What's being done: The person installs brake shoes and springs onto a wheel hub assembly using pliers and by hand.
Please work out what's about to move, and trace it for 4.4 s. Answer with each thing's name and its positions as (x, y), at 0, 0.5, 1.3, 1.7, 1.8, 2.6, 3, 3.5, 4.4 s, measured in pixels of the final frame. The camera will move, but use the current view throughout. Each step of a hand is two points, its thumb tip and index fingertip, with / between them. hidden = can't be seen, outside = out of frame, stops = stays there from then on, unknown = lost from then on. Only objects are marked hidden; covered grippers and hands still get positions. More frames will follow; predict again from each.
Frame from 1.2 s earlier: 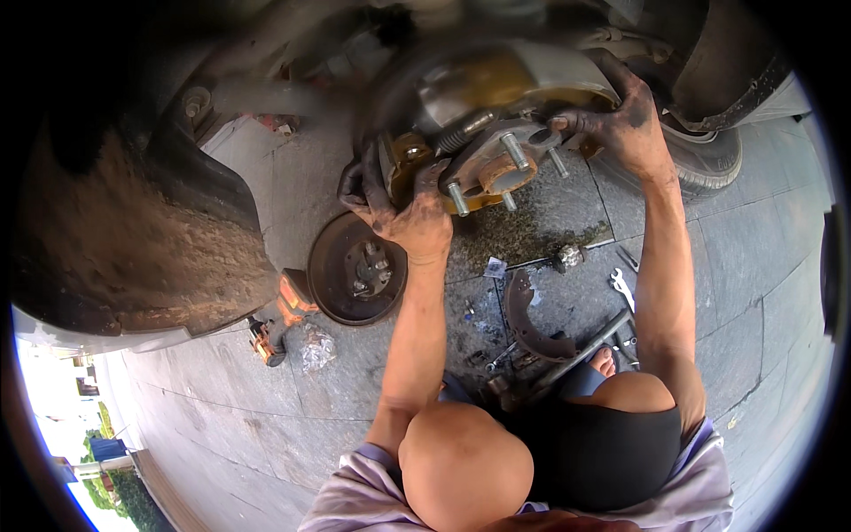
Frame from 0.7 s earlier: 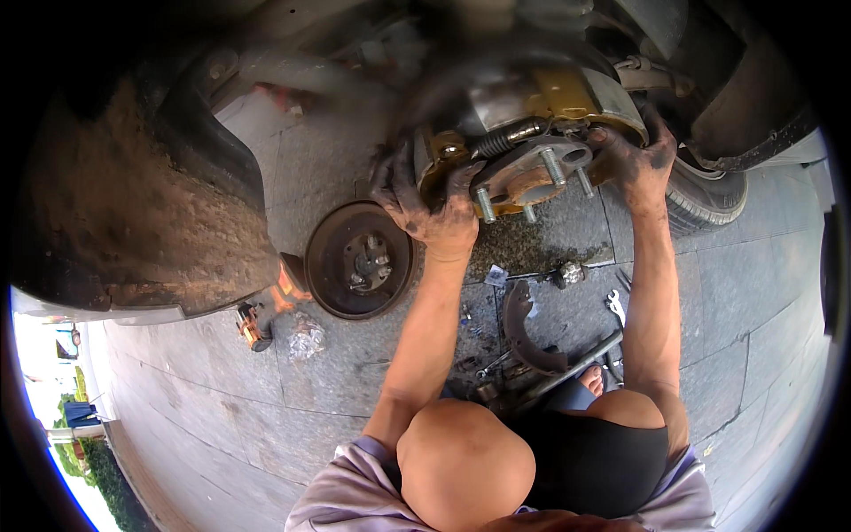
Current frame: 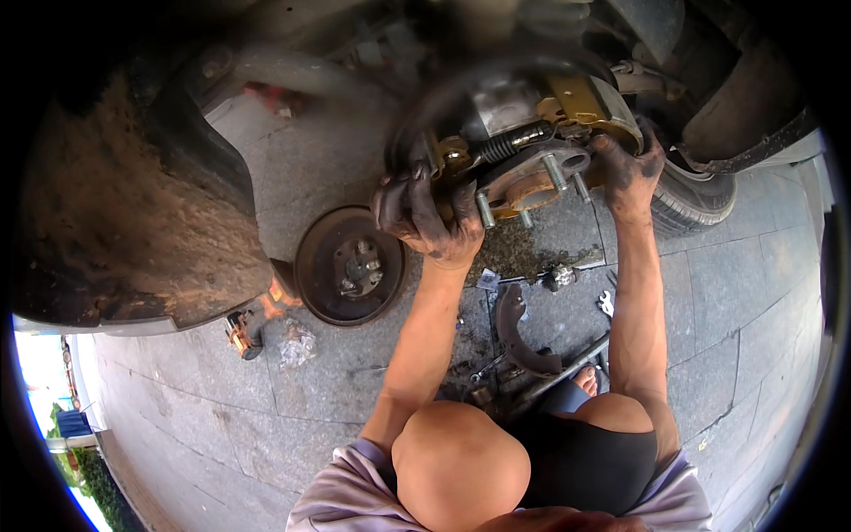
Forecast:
gold brake shoe with grey lining: (433, 165) (435, 174) (444, 169) (437, 173) (441, 164) (459, 167) (451, 171) (453, 171) (422, 169)
gold brake shoe with adjuster lever: (598, 112) (599, 114) (601, 115) (589, 124) (590, 123) (613, 113) (615, 114) (612, 115) (575, 107)
left hand: (472, 181)/(426, 167) (556, 253)/(555, 213) (559, 271)/(566, 226) (568, 238)/(566, 206) (546, 237)/(538, 212) (461, 187)/(416, 161) (454, 196)/(416, 169) (452, 199)/(420, 174) (451, 183)/(392, 147)
right hand: (589, 133)/(603, 112) (586, 137)/(602, 112) (588, 136)/(598, 119) (579, 134)/(600, 122) (581, 134)/(602, 122) (604, 131)/(627, 111) (626, 131)/(616, 117) (622, 133)/(616, 122) (602, 128)/(605, 103)

